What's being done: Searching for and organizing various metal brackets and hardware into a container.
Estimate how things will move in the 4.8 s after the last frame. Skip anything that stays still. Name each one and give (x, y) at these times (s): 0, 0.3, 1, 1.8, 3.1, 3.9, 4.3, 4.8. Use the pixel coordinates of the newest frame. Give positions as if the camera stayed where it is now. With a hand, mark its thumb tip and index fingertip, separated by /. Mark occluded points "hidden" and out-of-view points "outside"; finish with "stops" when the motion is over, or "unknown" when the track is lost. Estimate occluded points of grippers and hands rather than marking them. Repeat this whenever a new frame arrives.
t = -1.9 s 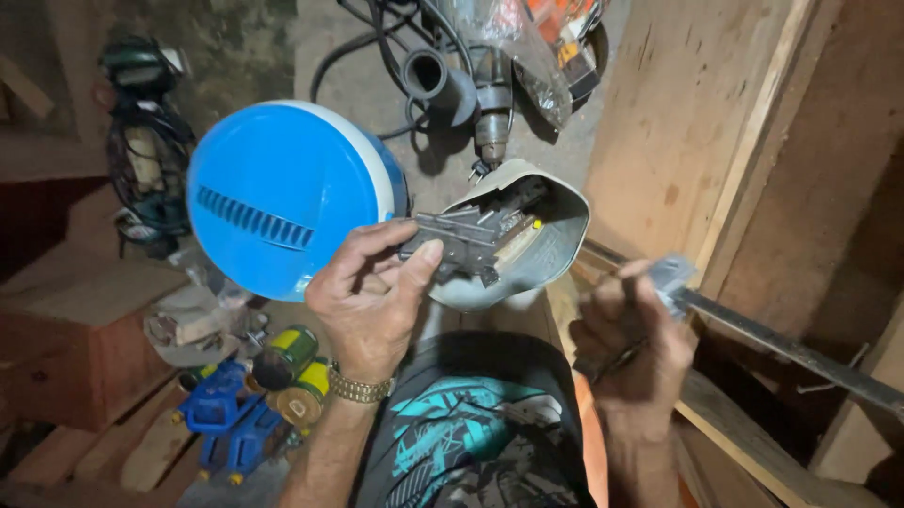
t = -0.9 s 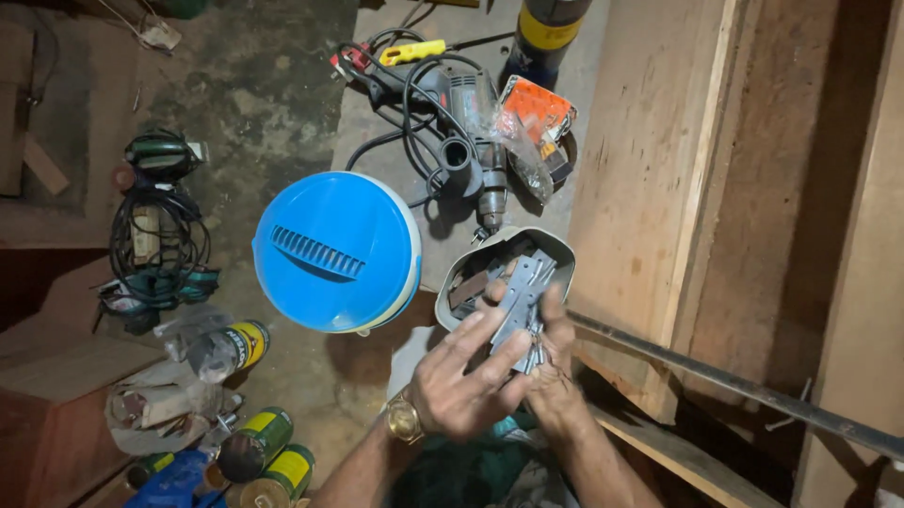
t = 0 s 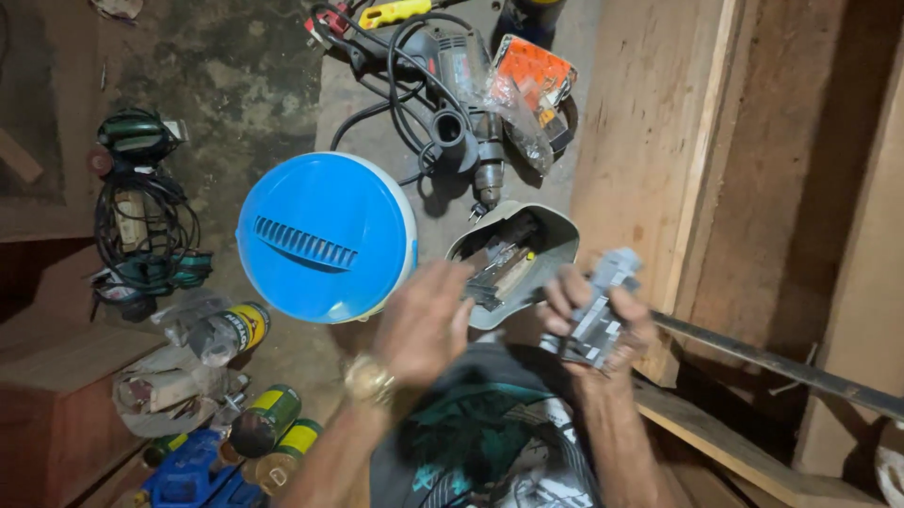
bunch of metal hinges: (599, 310) (627, 330) (662, 334) (645, 317) (644, 324) (646, 315) (654, 318) (601, 324)
left hand: (465, 300)/(473, 269) (515, 268)/(514, 269) (492, 280)/(488, 279) (538, 223)/(538, 215) (502, 276)/(494, 277) (508, 265)/(506, 264) (421, 328)/(390, 297) (541, 356)/(535, 315)
right hand: (622, 288)/(601, 269) (652, 310)/(637, 291) (680, 307)/(658, 289) (657, 295)/(638, 275) (659, 307)/(638, 284) (661, 298)/(635, 271) (668, 305)/(638, 277) (610, 317)/(581, 287)

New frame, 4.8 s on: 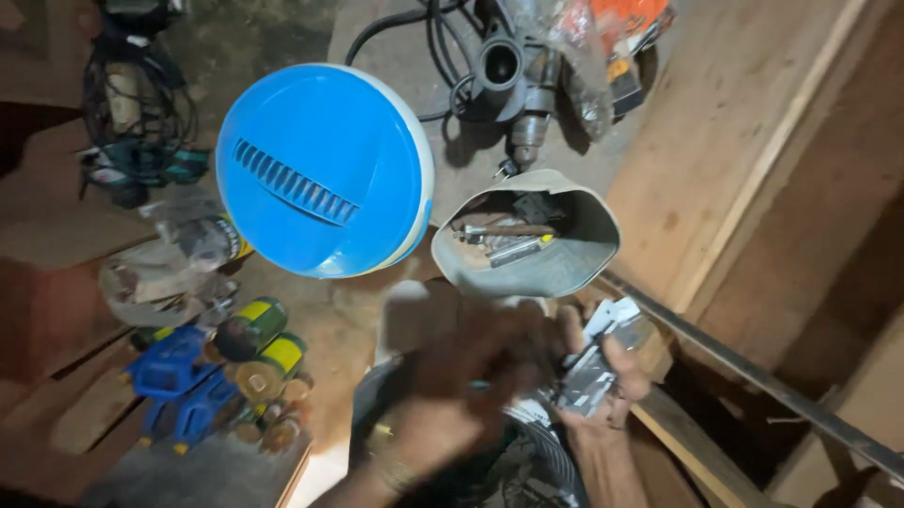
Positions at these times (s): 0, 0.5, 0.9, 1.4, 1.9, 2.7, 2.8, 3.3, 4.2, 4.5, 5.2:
grey cut-open plastic container: (525, 236) (525, 236) (525, 236) (525, 236) (525, 236) (525, 236) (525, 236) (525, 236) (538, 266) (559, 267) (532, 256)
bunch of metal hinges: (599, 356) (641, 357) (632, 390) (639, 369) (641, 376) (634, 372) (638, 367) (616, 352) (637, 343) (653, 339) (635, 318)
left hand: (530, 371)/(538, 327) (637, 374)/(643, 369) (478, 286)/(473, 282) (511, 220)/(512, 213) (487, 259)/(483, 258) (496, 260)/(500, 255) (510, 251)/(515, 254) (530, 264)/(531, 254) (494, 318)/(494, 310) (482, 333)/(453, 324) (535, 253)/(535, 239)
right hand: (611, 351)/(591, 310) (632, 380)/(608, 346) (647, 390)/(630, 344) (643, 367)/(642, 324) (648, 377)/(654, 333) (656, 358)/(628, 358) (660, 354)/(630, 350) (621, 345)/(596, 343) (632, 337)/(641, 305) (648, 329)/(647, 303) (633, 302)/(656, 264)

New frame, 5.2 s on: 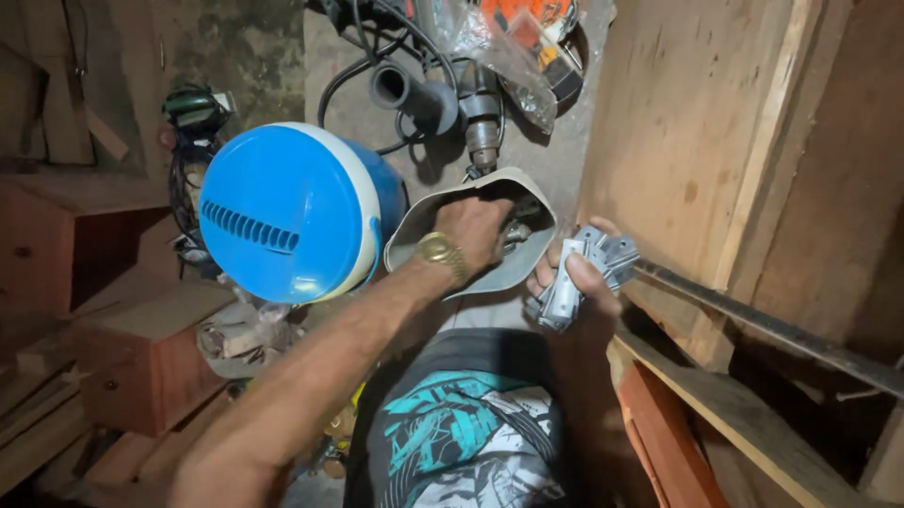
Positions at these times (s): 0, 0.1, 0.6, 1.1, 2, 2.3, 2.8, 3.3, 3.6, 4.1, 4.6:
grey cut-open plastic container: (475, 233) (475, 233) (475, 233) (475, 233) (532, 214) (531, 201) (510, 185) (490, 226) (481, 229) (471, 215) (471, 213)
bunch of metal hinges: (585, 275) (587, 277) (584, 280) (590, 264) (590, 334) (591, 334) (621, 293) (640, 263) (616, 250) (593, 222) (590, 214)
left hand: (502, 232)/(500, 219) (511, 238)/(502, 229) (468, 257)/(472, 259) (454, 263)/(451, 249) (524, 303)/(529, 288) (523, 292)/(521, 279) (496, 260)/(498, 258) (473, 284)/(458, 293) (467, 287)/(453, 286) (457, 287)/(458, 279) (456, 280)/(443, 286)
right hand: (578, 260)/(597, 219) (580, 261)/(594, 223) (592, 250)/(573, 252) (590, 249)/(595, 223) (581, 326)/(587, 301) (614, 299)/(612, 272) (627, 290)/(642, 241) (632, 269)/(642, 210) (600, 263)/(603, 211) (586, 223)/(585, 177) (567, 218)/(574, 167)

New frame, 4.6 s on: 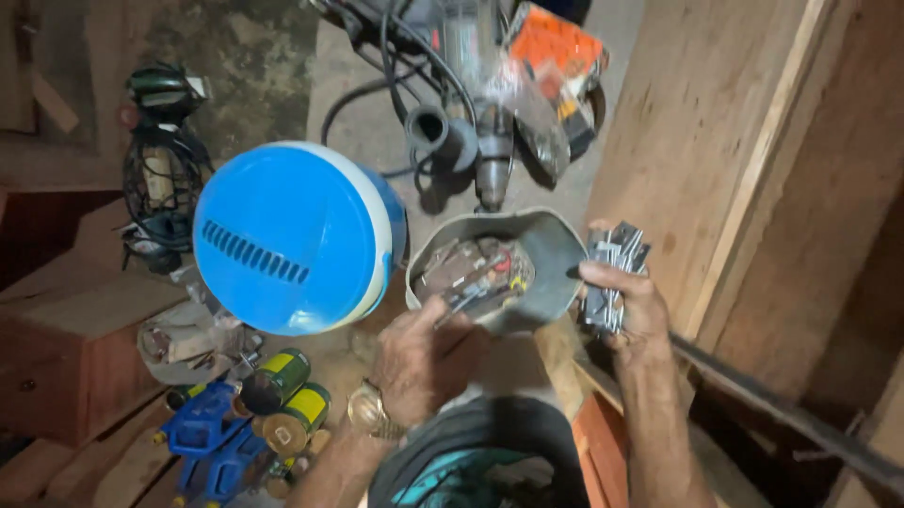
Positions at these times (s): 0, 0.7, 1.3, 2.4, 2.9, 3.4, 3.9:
grey cut-open plastic container: (497, 271) (472, 294) (461, 266) (451, 279) (524, 303) (589, 229) (589, 244)
bunch of metal hinges: (612, 275) (586, 289) (596, 273) (592, 301) (648, 338) (671, 334) (662, 336)
left hand: (478, 337)/(464, 342) (494, 376)/(502, 354) (454, 319)/(385, 304) (421, 327)/(380, 282) (463, 320)/(455, 273) (548, 223)/(528, 152) (545, 236)/(534, 177)
right hand: (589, 278)/(596, 226) (559, 313)/(564, 281) (562, 287)/(581, 238) (535, 317)/(569, 266) (574, 345)/(593, 297) (640, 323)/(680, 282) (640, 325)/(668, 288)

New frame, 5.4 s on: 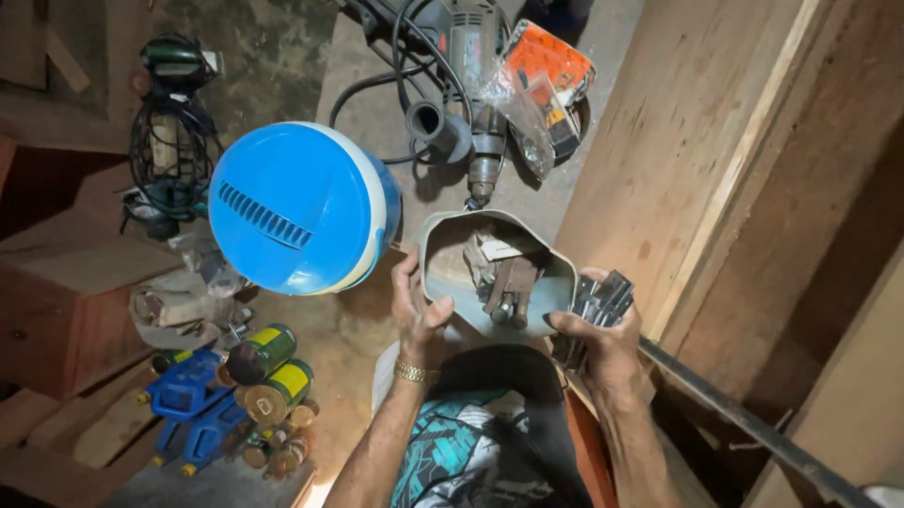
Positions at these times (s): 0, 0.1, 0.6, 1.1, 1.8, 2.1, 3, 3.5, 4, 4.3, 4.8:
grey cut-open plastic container: (497, 274) (483, 268) (487, 266) (487, 262) (503, 259) (506, 254) (482, 280) (486, 284) (469, 270) (469, 275) (462, 273)
bunch of metal hinges: (596, 313) (589, 292) (586, 288) (587, 284) (604, 280) (609, 273) (638, 285) (463, 281) stops
orange cardboard packet: (548, 63) (548, 63) (548, 63) (548, 63) (548, 63) (548, 63) (548, 63) (548, 63) (533, 87) (517, 124) (514, 129)
clear plastic bag of screws: (520, 120) (520, 120) (520, 120) (520, 120) (520, 120) (520, 120) (520, 120) (520, 120) (520, 120) (478, 138) (471, 141)
left hand: (449, 296)/(418, 249) (439, 284)/(424, 254) (450, 296)/(414, 285) (508, 285)/(506, 266) (470, 249)/(474, 246) (474, 243)/(471, 232) (449, 323)/(418, 297) (447, 316)/(427, 307) (431, 307)/(406, 284) (429, 304)/(402, 281) (422, 297)/(398, 275)
right hand: (540, 319)/(581, 272) (527, 311)/(571, 263) (541, 300)/(575, 251) (545, 291)/(578, 244) (556, 285)/(593, 238) (558, 276)/(598, 233) (586, 301)/(605, 232) (480, 304)/(461, 272) (508, 191)/(558, 84) (539, 181)/(551, 129) (533, 194)/(554, 143)

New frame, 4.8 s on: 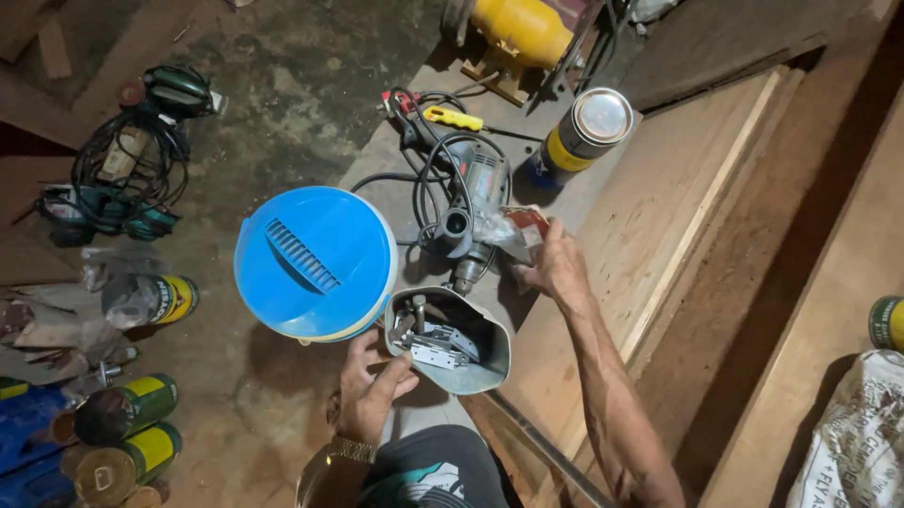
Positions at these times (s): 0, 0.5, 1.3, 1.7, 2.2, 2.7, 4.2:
grey cut-open plastic container: (448, 340) (455, 330) (430, 312) (436, 307) (448, 304) stops
orange cardboard packet: (525, 220) (543, 220) (429, 320) (421, 306) (420, 306) (450, 275) (500, 291)
clear plastic bag of screws: (501, 234) (510, 230) (409, 368) (395, 339) (396, 344) (418, 338) (482, 367)
small clear and black plastic case: hidden (547, 231) (470, 326) (455, 319) (449, 328) (495, 315) hidden
left hand: (405, 359)/(379, 331) (410, 350)/(385, 327) (399, 350)/(380, 318) (409, 337)/(391, 316) (415, 342)/(372, 314) (422, 301)/(416, 309) (430, 353)/(415, 293)
right hand: (518, 271)/(543, 228) (525, 260)/(542, 214) (448, 360)/(445, 300) (450, 334)/(443, 287) (445, 343)/(437, 299) (466, 327)/(487, 291) (444, 386)/(431, 334)

